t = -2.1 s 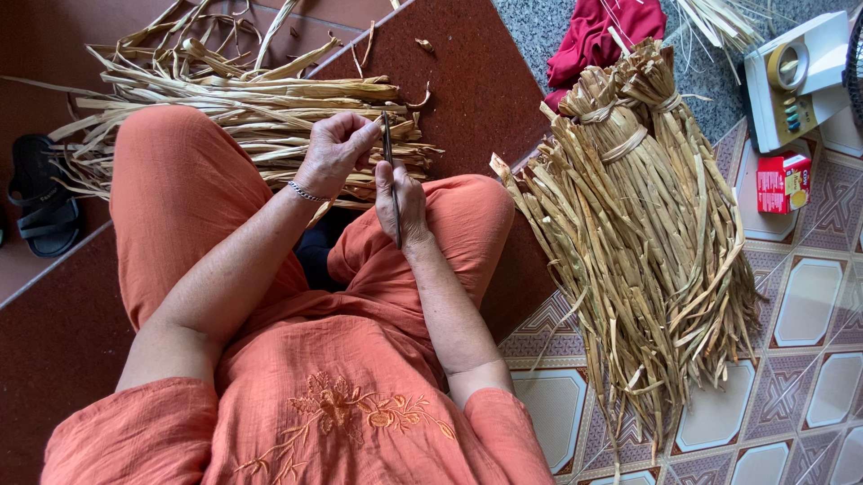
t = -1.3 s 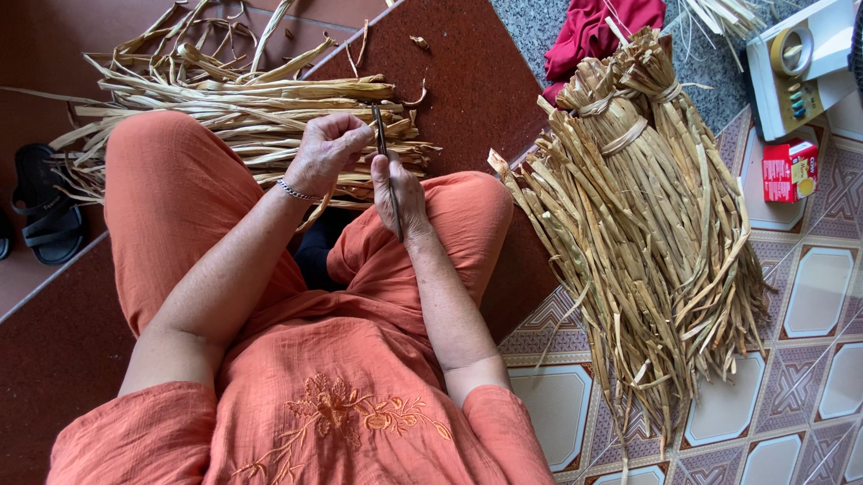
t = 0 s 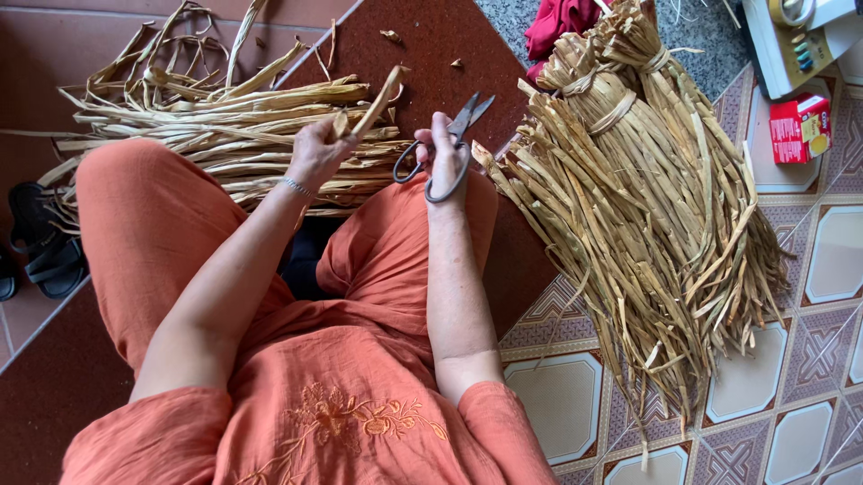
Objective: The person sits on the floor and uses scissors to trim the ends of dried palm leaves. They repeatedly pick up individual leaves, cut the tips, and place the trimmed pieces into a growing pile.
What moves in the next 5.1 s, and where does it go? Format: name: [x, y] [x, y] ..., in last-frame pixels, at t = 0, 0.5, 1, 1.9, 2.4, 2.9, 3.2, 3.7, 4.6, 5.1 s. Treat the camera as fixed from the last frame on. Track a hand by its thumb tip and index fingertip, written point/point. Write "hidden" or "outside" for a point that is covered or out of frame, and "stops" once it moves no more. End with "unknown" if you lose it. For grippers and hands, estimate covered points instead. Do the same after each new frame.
black metal scissors: [446, 145] [427, 144] [387, 161] [379, 157] [467, 155] [459, 157] [451, 151] [433, 143] [384, 162] [382, 160]
small bunch of dried palm leaves: [345, 132] [361, 138] [330, 111] [335, 121] [264, 106] [310, 157] [337, 129] [354, 136] [330, 107] [331, 105]
left hand: [358, 136]/[352, 137] [377, 154]/[376, 136] [348, 111]/[351, 118] [357, 127]/[361, 133] [281, 65]/[286, 72] [337, 155]/[341, 151] [351, 134]/[342, 130] [376, 153]/[369, 142] [362, 113]/[360, 119] [361, 115]/[358, 118]
right hand: [444, 115]/[432, 113] [393, 142]/[408, 119] [372, 151]/[363, 136] [371, 151]/[365, 153] [515, 136]/[459, 124] [503, 137]/[456, 125] [457, 123]/[443, 120] [396, 139]/[411, 121] [374, 146]/[367, 144] [373, 149]/[367, 154]

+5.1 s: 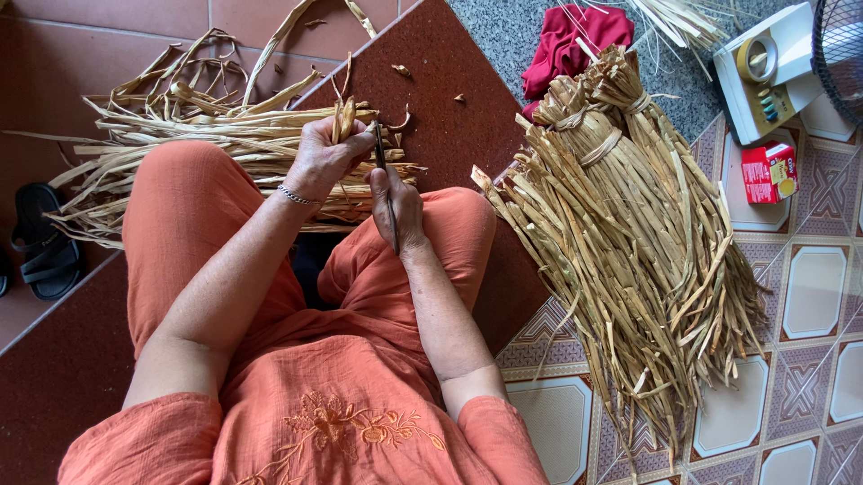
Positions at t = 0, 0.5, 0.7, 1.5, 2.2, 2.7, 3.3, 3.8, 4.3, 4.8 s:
black metal scissors: [386, 181] [379, 182] [380, 180] [382, 181] [443, 168] [450, 177] [430, 160] [442, 160] [438, 165] [420, 165]
small bunch of dried palm leaves: [343, 127] [336, 126] [340, 128] [344, 130] [311, 141] [348, 188] [337, 136] [334, 130] [369, 171] [353, 138]
left hand: [370, 137]/[367, 139] [362, 130]/[360, 141] [365, 133]/[360, 143] [369, 143]/[363, 152] [335, 126]/[334, 132] [365, 186]/[366, 185] [357, 156]/[346, 151] [354, 146]/[343, 149] [385, 188]/[369, 169] [382, 151]/[380, 157]
right hand: [379, 169]/[372, 175] [372, 168]/[372, 178] [373, 169]/[370, 174] [378, 165]/[370, 181] [461, 143]/[425, 142] [462, 150]/[441, 149] [401, 149]/[414, 137] [422, 147]/[449, 133] [409, 157]/[424, 148] [397, 155]/[400, 147]

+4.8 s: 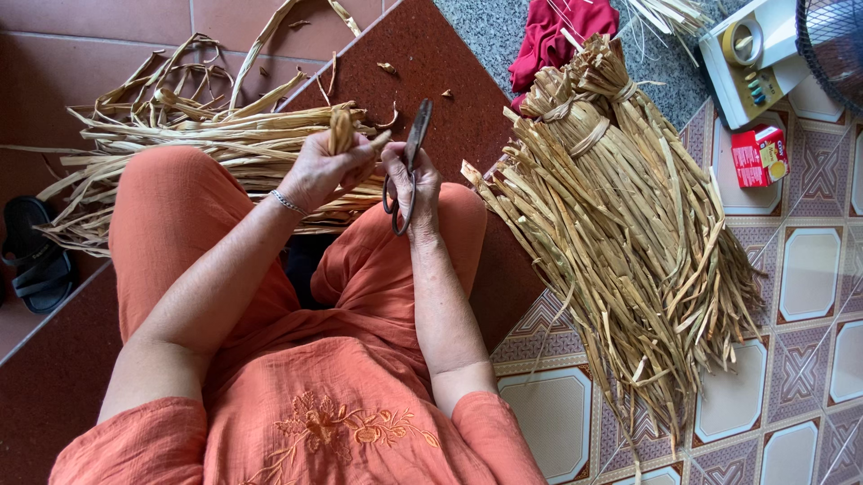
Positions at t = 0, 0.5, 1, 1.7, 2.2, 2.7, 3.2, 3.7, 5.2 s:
black metal scissors: [410, 162] [377, 172] [379, 175] [379, 171] [409, 161] [363, 177] [358, 180] [359, 179] [366, 175]
small bunch of dried palm leaves: [341, 137] [322, 123] [334, 128] [316, 124] [338, 146] [307, 132] [305, 132] [313, 137] [326, 138]
left hand: [371, 149]/[369, 155] [356, 131]/[353, 133] [360, 138]/[360, 139] [345, 122]/[348, 130] [362, 166]/[353, 167] [331, 123]/[332, 121] [331, 126]/[334, 127] [339, 136]/[340, 141] [349, 140]/[353, 146]
right hand: [386, 153]/[389, 145] [369, 166]/[364, 152] [372, 167]/[364, 173] [350, 166]/[353, 157] [378, 156]/[388, 143] [343, 169]/[360, 153] [338, 172]/[359, 171] [343, 168]/[361, 163] [354, 166]/[363, 171]

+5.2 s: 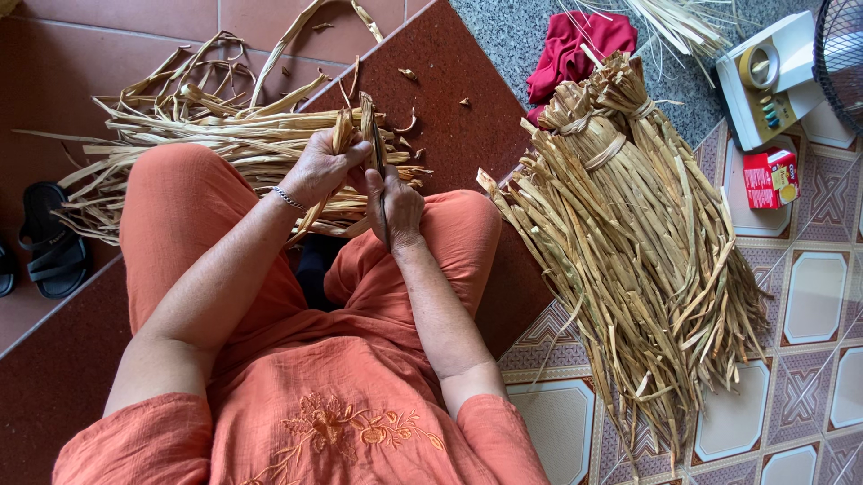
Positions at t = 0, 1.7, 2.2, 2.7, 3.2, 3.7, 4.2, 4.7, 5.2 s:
black metal scissors: [382, 178] [407, 164] [393, 162] [354, 147] [332, 165] [366, 193] [325, 227] [393, 206] [372, 177]
small bunch of dried palm leaves: [345, 140] hidden hidden [224, 83] [210, 210] [290, 200] [321, 186] [326, 203] [272, 209]
right hand: [371, 169]/[379, 174] [381, 150]/[386, 150] [361, 156]/[379, 152] [348, 133]/[333, 131] [310, 152]/[312, 161] [333, 179]/[346, 167] [326, 224]/[326, 206] [367, 192]/[374, 176] [352, 166]/[364, 181]

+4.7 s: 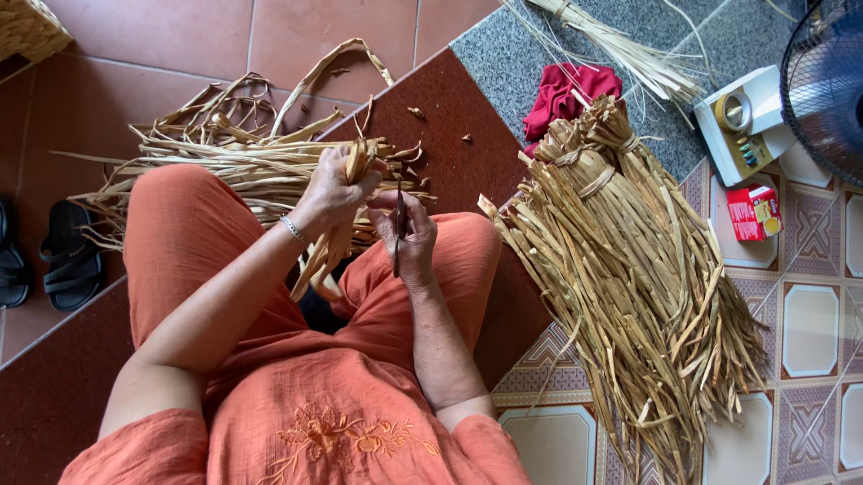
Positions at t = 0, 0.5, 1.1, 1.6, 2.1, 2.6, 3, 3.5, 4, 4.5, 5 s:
black metal scissors: [399, 226] [379, 203] [353, 220] [372, 219] [382, 221] [383, 219] [381, 218] [385, 212] [410, 188] [499, 211] [539, 247]
small bunch of dried palm leaves: [337, 222] [289, 222] [309, 204] [316, 196] [327, 221] [335, 223] [334, 224] [339, 232] [363, 188] [429, 188] [437, 217]
left hand: [378, 175]/[382, 170] [303, 160]/[316, 155] [303, 136]/[321, 121] [320, 145]/[331, 136] [356, 177]/[360, 173] [366, 182]/[369, 181] [364, 180]/[366, 183] [372, 194]/[374, 194] [393, 146]/[397, 137] [404, 160]/[401, 124] [358, 217]/[383, 227]
right hand: [376, 213]/[383, 198] [362, 191]/[372, 207] [346, 207]/[354, 196] [357, 212]/[362, 197] [371, 213]/[372, 185] [376, 209]/[367, 199] [374, 209]/[367, 196] [383, 205]/[376, 195] [378, 194]/[395, 172] [487, 173]/[496, 154] [552, 207]/[564, 192]

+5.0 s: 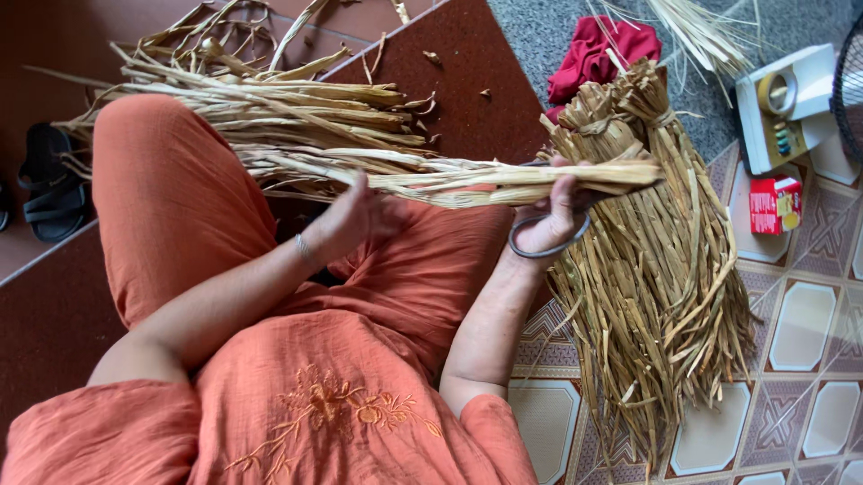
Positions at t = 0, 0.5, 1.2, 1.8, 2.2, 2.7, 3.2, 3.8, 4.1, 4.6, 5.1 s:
black metal scissors: [550, 222] [567, 295] [560, 376] [435, 213] [407, 191] [401, 183] [396, 176] [418, 172] [421, 167] [423, 171] [411, 171]
small bunch of dried palm leaves: [445, 181] [421, 168] [409, 207] [374, 216] [369, 212] [365, 211] [363, 216] [362, 225] [362, 229] [358, 225] [354, 222]
left hand: [361, 172]/[386, 184] [311, 55]/[325, 59] [358, 24]/[367, 31] [387, 135]/[403, 93] [372, 103]/[391, 93] [361, 99]/[367, 94] [373, 113]/[377, 112] [388, 132]/[393, 127] [395, 145]/[396, 127] [377, 122]/[377, 125] [377, 130]/[374, 133]
right hand: [570, 181]/[584, 166] [592, 264]/[586, 255] [582, 362]/[565, 362] [426, 214]/[425, 184] [386, 184]/[413, 159] [381, 174]/[396, 156] [387, 160]/[386, 151] [405, 149]/[419, 133] [410, 147]/[423, 136] [421, 156]/[409, 146] [410, 161]/[396, 157]

